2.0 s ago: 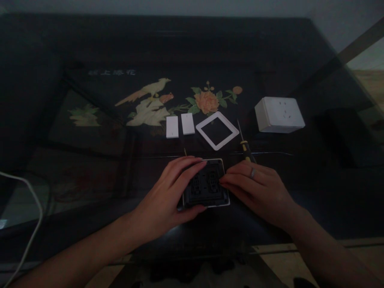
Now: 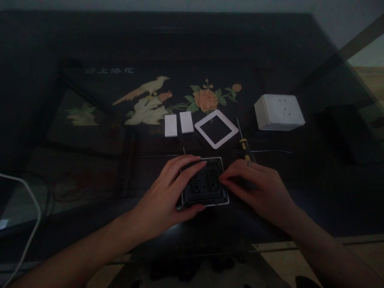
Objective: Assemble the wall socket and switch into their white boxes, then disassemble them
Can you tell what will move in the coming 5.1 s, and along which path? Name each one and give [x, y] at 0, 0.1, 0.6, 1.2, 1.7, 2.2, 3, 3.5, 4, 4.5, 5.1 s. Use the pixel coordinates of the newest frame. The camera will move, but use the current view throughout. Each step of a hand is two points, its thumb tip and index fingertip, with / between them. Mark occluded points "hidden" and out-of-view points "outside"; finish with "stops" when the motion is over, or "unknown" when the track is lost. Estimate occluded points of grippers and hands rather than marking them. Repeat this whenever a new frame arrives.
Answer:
yellow and black screwdriver: [244, 143] [244, 143] [244, 143] [243, 146] [279, 139] [303, 159] [291, 166] [288, 168] [284, 172] hidden hidden
right hand: [225, 178]/[221, 183] [225, 176]/[221, 182] [225, 176]/[221, 180] [239, 161]/[247, 140] [286, 145]/[309, 129] [361, 137]/[345, 137] [323, 150]/[319, 150] unknown

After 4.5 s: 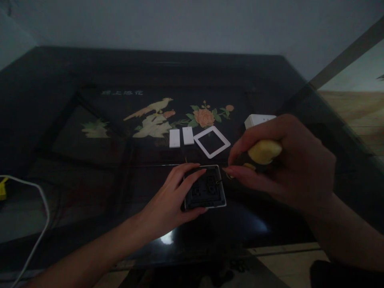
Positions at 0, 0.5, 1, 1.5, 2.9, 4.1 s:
yellow and black screwdriver: [245, 163] [252, 159] [255, 161] [254, 161] [280, 138] [226, 183]
right hand: [224, 164]/[230, 158] [253, 172]/[224, 136] [256, 172]/[240, 165] [255, 167]/[244, 155] [266, 136]/[259, 130] [221, 186]/[219, 186]

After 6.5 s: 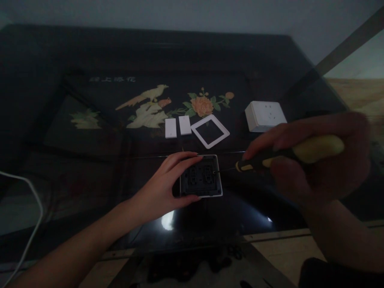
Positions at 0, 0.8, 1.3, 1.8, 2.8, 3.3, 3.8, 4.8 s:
yellow and black screwdriver: hidden [249, 153] [246, 155] [247, 164] [246, 154] [246, 149] [249, 153] [245, 164]

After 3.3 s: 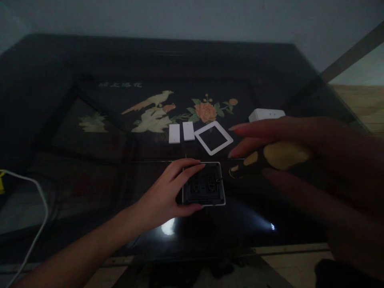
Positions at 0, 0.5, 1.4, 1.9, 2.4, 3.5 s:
yellow and black screwdriver: [252, 164] [254, 167] [251, 179] hidden [254, 189] [254, 177]
right hand: [263, 177]/[233, 137] [256, 177]/[232, 151] [254, 191]/[239, 179] unknown

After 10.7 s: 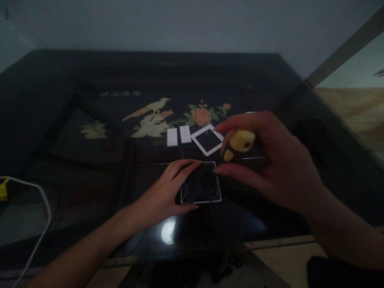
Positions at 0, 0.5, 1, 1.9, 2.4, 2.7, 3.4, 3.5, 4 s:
yellow and black screwdriver: [230, 154] [249, 157] [229, 181] [230, 185] stops
left hand: [195, 203]/[202, 165] [190, 208]/[193, 160] [183, 204]/[187, 162] [182, 201]/[188, 166] [185, 203]/[188, 166] stops
right hand: [217, 159]/[213, 133] [236, 165]/[228, 152] [217, 200]/[211, 162] [219, 197]/[209, 162] [220, 200]/[210, 163] [223, 200]/[209, 161] [220, 196]/[208, 161] stops

